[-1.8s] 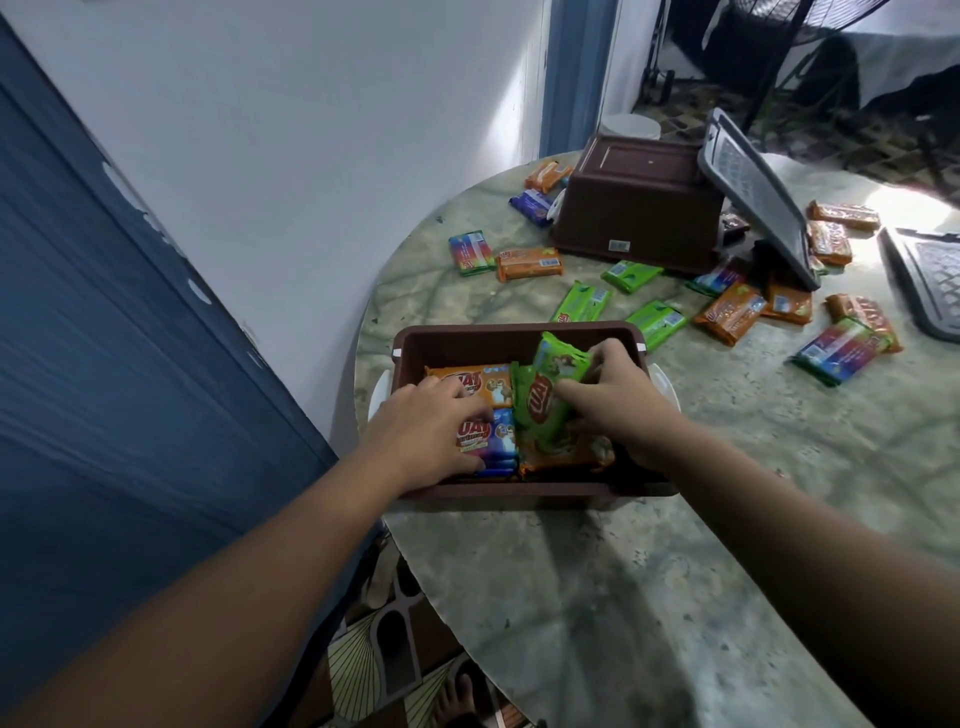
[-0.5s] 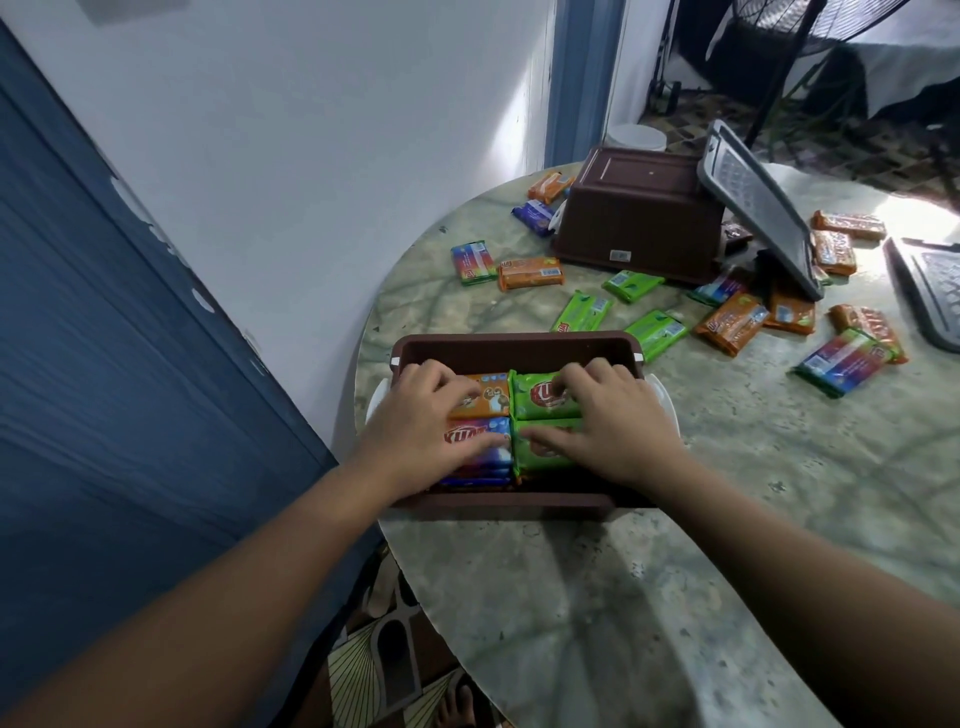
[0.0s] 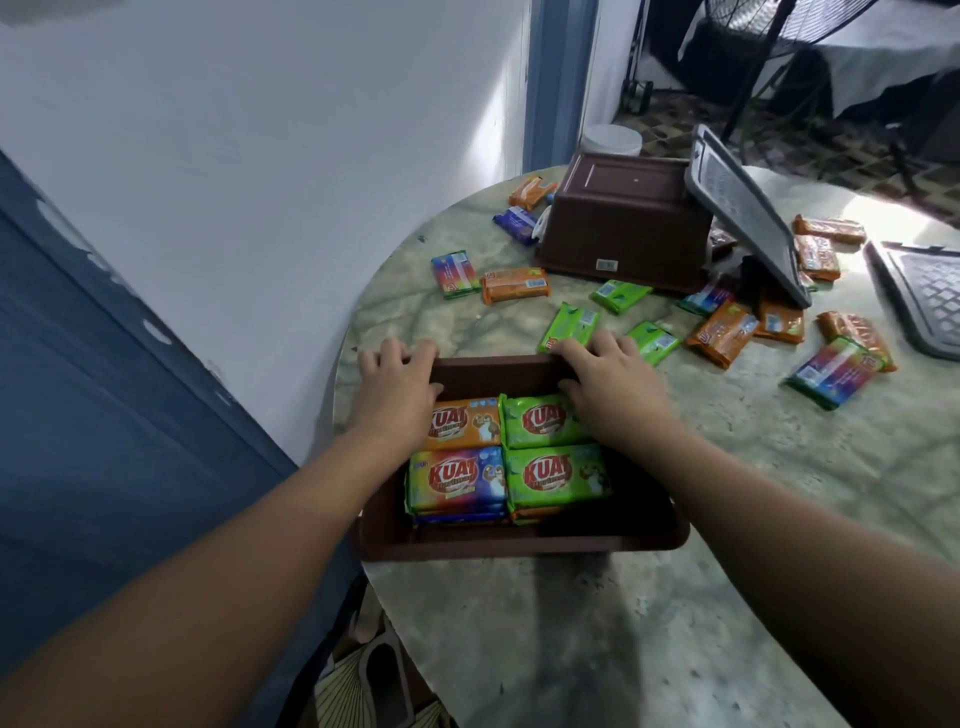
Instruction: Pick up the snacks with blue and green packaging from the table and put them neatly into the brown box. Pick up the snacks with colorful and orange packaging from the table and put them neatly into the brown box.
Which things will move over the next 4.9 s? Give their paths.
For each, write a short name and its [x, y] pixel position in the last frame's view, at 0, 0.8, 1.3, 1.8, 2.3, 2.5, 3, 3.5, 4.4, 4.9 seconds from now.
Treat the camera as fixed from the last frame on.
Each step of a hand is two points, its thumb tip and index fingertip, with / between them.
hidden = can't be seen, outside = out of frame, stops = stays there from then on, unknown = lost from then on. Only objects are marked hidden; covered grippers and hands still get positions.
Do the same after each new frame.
brown plastic box: [522, 458] [517, 417] stops
rainbow snack pack: [454, 273] [454, 273] [454, 273] [454, 273] [464, 271] [466, 297] [469, 243] [475, 342] [476, 359] [475, 350]
orange snack pack: [514, 284] [514, 284] [514, 284] [514, 284] [498, 286] [501, 288] [513, 247] [531, 318] [531, 369] [525, 360]
left hand: [440, 381]/[432, 354] [459, 335]/[454, 308] [462, 328]/[458, 314] [470, 285]/[460, 288] [441, 285]/[480, 257] [447, 288]/[472, 266] [481, 266]/[460, 230] [483, 374]/[465, 313] [481, 349]/[483, 326] [479, 380]/[479, 314]
right hand: [561, 382]/[559, 348] [570, 350]/[575, 329] [544, 334]/[569, 336] [511, 294]/[518, 287] [514, 308]/[506, 264] [505, 306]/[517, 278] [504, 272]/[534, 247] [526, 358]/[545, 298] [527, 397]/[533, 340] [531, 382]/[534, 342]

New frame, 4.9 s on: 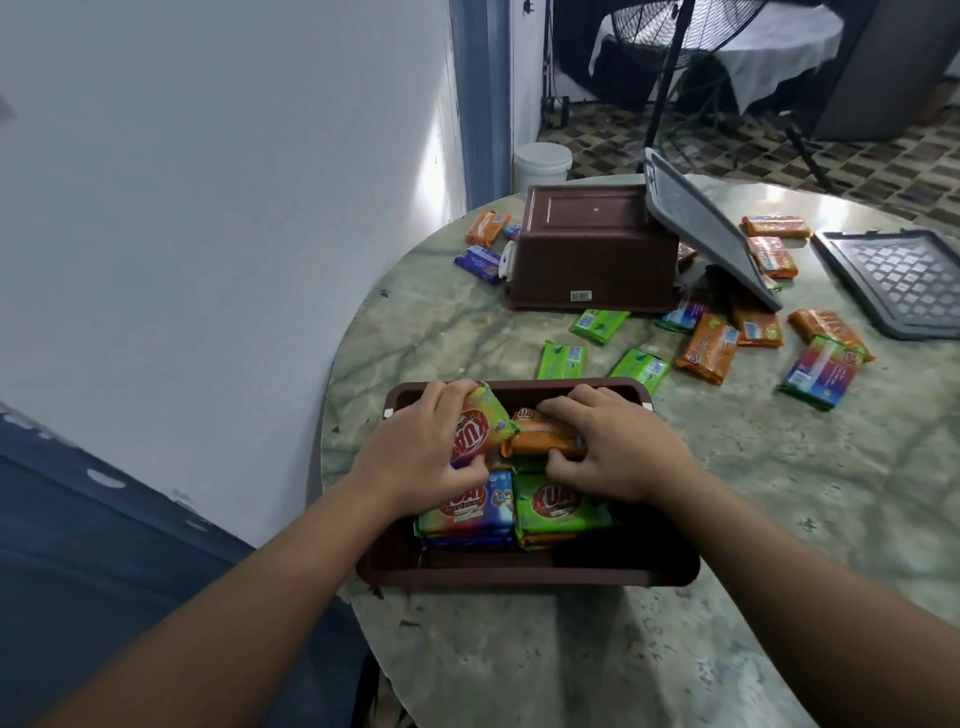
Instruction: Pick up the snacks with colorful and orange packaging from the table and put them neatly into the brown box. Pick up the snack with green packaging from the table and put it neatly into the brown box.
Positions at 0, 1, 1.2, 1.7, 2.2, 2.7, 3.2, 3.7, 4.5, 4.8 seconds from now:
brown plastic box: [525, 486] [525, 486] [525, 486] [525, 486] [525, 486] [541, 493] [608, 506] stops
rainbow snack pack: [477, 425] [467, 440] [467, 441] [472, 441] [557, 441] stops
orange snack pack: [540, 435] [552, 423] [551, 426] [545, 438] [650, 459] stops
green snack pack: [562, 360] [562, 360] [562, 360] [562, 360] [562, 360] [562, 360] [562, 360] [562, 360] [579, 366] [590, 327]
green snack pack: [639, 368] [639, 368] [639, 368] [639, 368] [639, 368] [639, 368] [639, 368] [639, 368] [620, 390] [612, 341]
left hand: [487, 458]/[473, 384] [474, 453]/[472, 391] [476, 479]/[466, 403] [491, 457]/[471, 412] [490, 426]/[451, 377] [518, 384]/[487, 396] [597, 394]/[560, 399] [598, 344]/[575, 352] [580, 394]/[545, 341] [596, 333]/[551, 307]
right hand: [545, 452]/[535, 402] [539, 431]/[543, 390] [542, 460]/[540, 386] [543, 467]/[531, 400] [564, 401]/[564, 372] [599, 397]/[593, 385] [683, 419]/[676, 405] [661, 364]/[671, 397] [638, 396]/[610, 360] [603, 373]/[623, 321]

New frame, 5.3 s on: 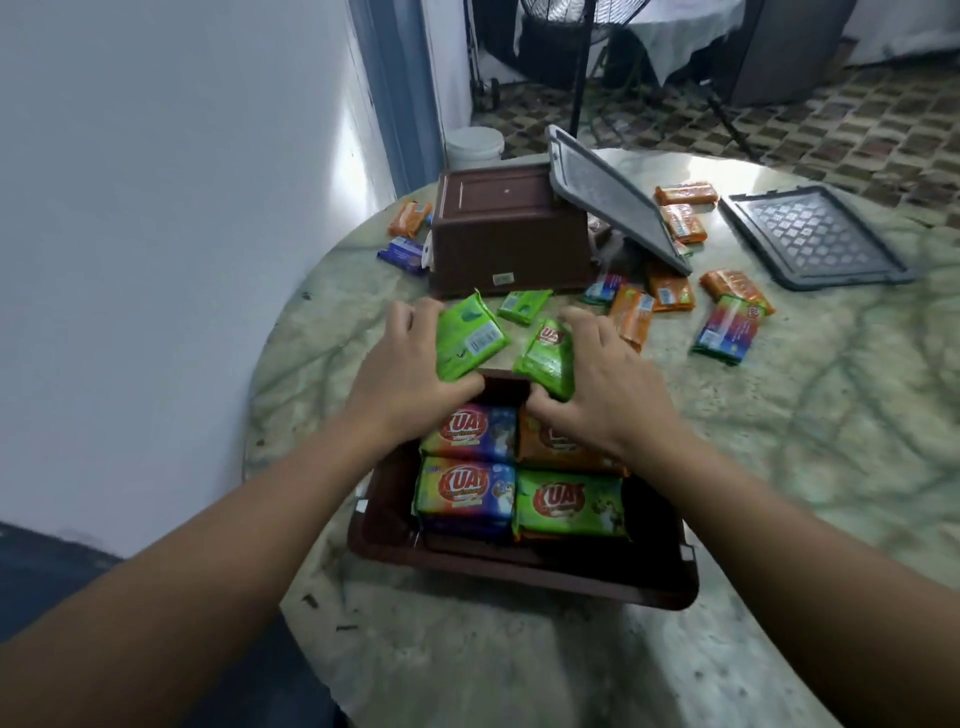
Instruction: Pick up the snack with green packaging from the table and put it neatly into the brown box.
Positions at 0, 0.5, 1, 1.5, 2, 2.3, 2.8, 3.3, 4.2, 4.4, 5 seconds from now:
brown plastic box: [522, 492] [522, 492] [522, 492] [522, 492] [522, 492] [522, 492] [522, 492] [522, 492] [530, 469] [531, 457] [537, 481]
green snack pack: [468, 335] [481, 455] [471, 481] [477, 484] [476, 487] [476, 486] [476, 483] [475, 483] [478, 504] stops
green snack pack: [547, 356] [562, 465] [559, 466] [559, 468] [560, 467] [562, 491] [561, 489] [560, 491] [575, 477] stops
left hand: [484, 382]/[448, 322] [473, 489]/[474, 433] [471, 444]/[475, 447] [482, 528]/[495, 447] [479, 527]/[489, 458] [483, 525]/[492, 456] [482, 520]/[493, 450] [492, 523]/[493, 449] [412, 397]/[402, 412] [403, 403]/[393, 415] [386, 480]/[372, 492]
right hand: [529, 389]/[561, 315] [549, 510]/[558, 426] [544, 506]/[551, 422] [541, 505]/[546, 420] [572, 450]/[577, 445] [549, 471]/[544, 441] [543, 531]/[535, 442] [539, 531]/[541, 455] [635, 423]/[641, 411] [620, 399]/[625, 384] [599, 396]/[606, 384]

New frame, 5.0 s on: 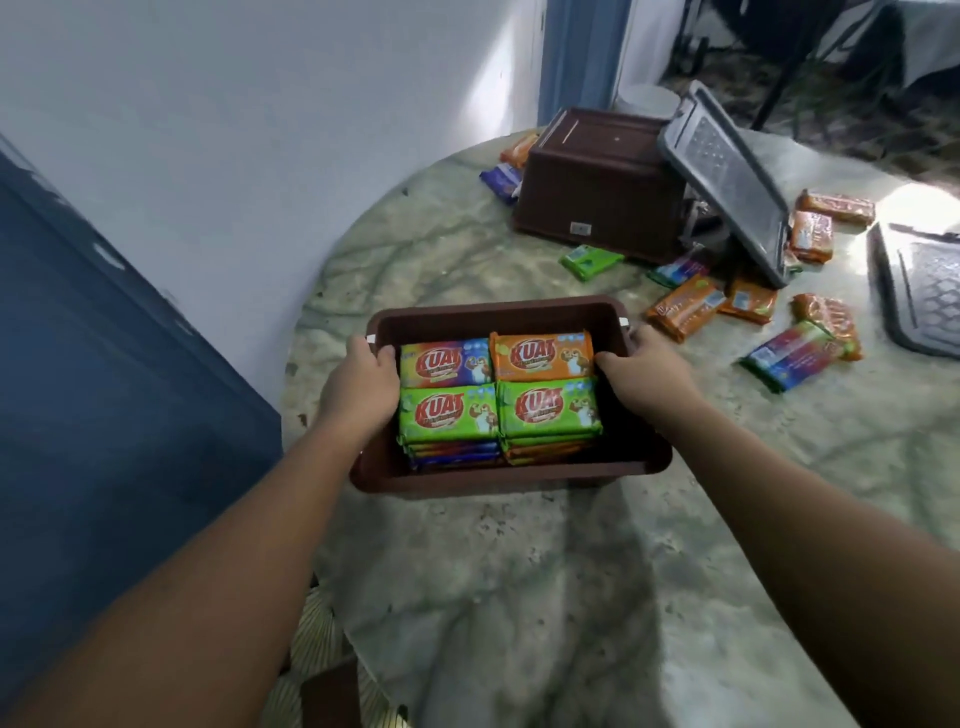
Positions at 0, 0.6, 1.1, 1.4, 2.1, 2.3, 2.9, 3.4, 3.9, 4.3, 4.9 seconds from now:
brown plastic box: [506, 398] [509, 409] [525, 451] [547, 468] [679, 518] [711, 524] [831, 543] [944, 548] outside outside outside
left hand: [384, 343]/[374, 352] [376, 374]/[358, 381] [376, 453]/[353, 462] [391, 481]/[364, 486] [553, 592]/[515, 614] [590, 600]/[553, 619] [796, 665]/[756, 689] [954, 678]/[920, 709] outside outside outside
right hand: [601, 352]/[616, 348] [599, 357]/[593, 337] [608, 371]/[598, 352] [619, 385]/[607, 366] [727, 405]/[715, 392] [758, 410]/[745, 395] [866, 413]/[831, 396] outside outside outside outside

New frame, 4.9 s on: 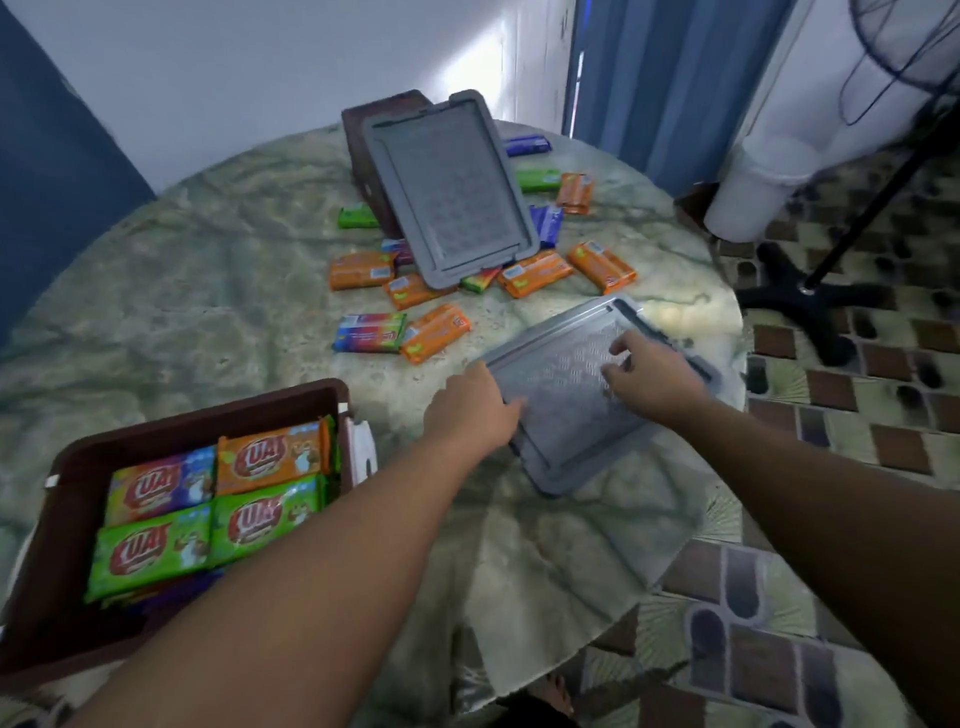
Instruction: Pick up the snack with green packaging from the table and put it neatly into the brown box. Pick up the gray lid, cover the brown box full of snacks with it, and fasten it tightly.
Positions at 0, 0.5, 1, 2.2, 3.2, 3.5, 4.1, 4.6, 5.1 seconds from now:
gray plastic lid: [582, 390] [552, 391] [536, 367] [263, 474] [256, 493] [250, 497] [247, 498] [213, 507] [193, 516]
left hand: [524, 396]/[479, 373] [480, 415]/[450, 389] [484, 332]/[411, 334] [118, 479]/[41, 485] [96, 511]/[46, 510] [82, 519]/[33, 489] [106, 501]/[68, 489] [92, 506]/[47, 494] [270, 336]/[276, 356]
right hand: [603, 366]/[613, 353] [631, 382]/[655, 357] [608, 330]/[642, 342] [286, 438]/[364, 395] [286, 455]/[370, 424] [282, 455]/[370, 417] [323, 428]/[340, 453] [306, 435]/[324, 463] [429, 347]/[436, 387]

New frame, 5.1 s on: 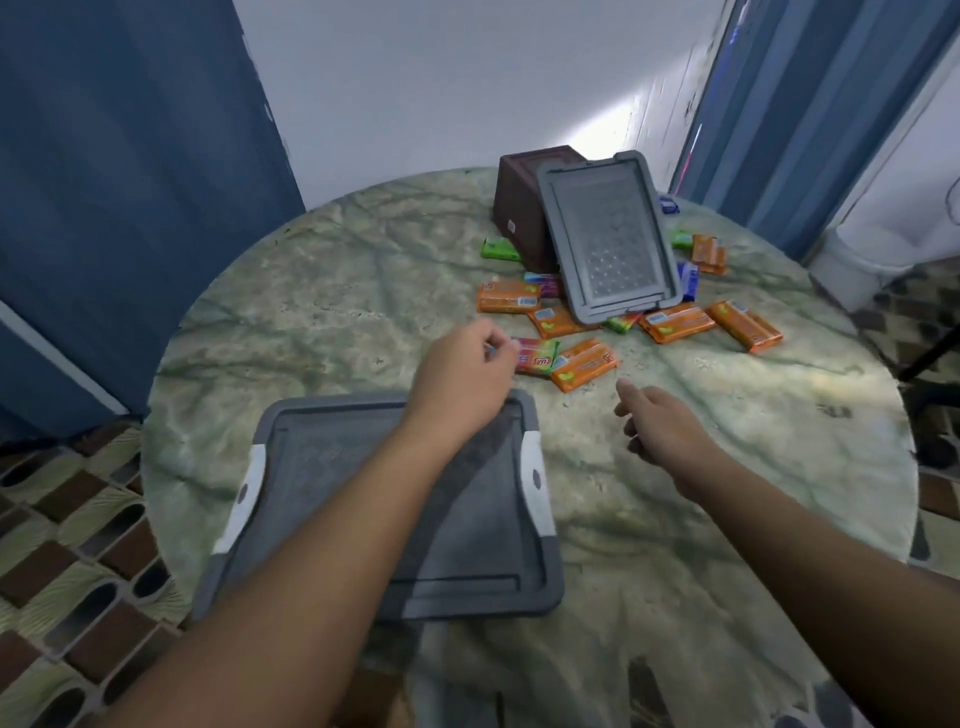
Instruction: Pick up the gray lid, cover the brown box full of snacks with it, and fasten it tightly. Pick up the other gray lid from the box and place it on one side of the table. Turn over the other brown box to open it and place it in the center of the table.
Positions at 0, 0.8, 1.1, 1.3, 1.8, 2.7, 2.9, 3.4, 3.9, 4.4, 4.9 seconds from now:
gray plastic lid: [607, 237] [655, 213] [643, 218] [642, 219] [651, 231] [739, 458] [742, 500] [729, 484] stops
brown plastic box: [523, 203] [523, 203] [523, 203] [523, 203] [523, 203] [523, 203] [523, 203] [523, 203] [520, 228] [493, 251] [516, 246]
left hand: [514, 339]/[514, 358] [633, 312]/[639, 307] [632, 303]/[628, 304] [629, 302]/[623, 306] [609, 298]/[595, 311] [668, 458]/[601, 502] [650, 507]/[569, 565] [649, 387]/[652, 403] [623, 212]/[606, 236] [574, 197]/[557, 225] [611, 181]/[579, 188]
right hand: [626, 373]/[617, 413] [689, 275]/[690, 276] [668, 258]/[675, 250] [648, 254]/[653, 250] [664, 266]/[655, 260] [701, 405]/[702, 407] [711, 444]/[727, 438] [702, 342]/[727, 359] [646, 201]/[657, 220] [598, 142]/[588, 142] [609, 134]/[596, 148]

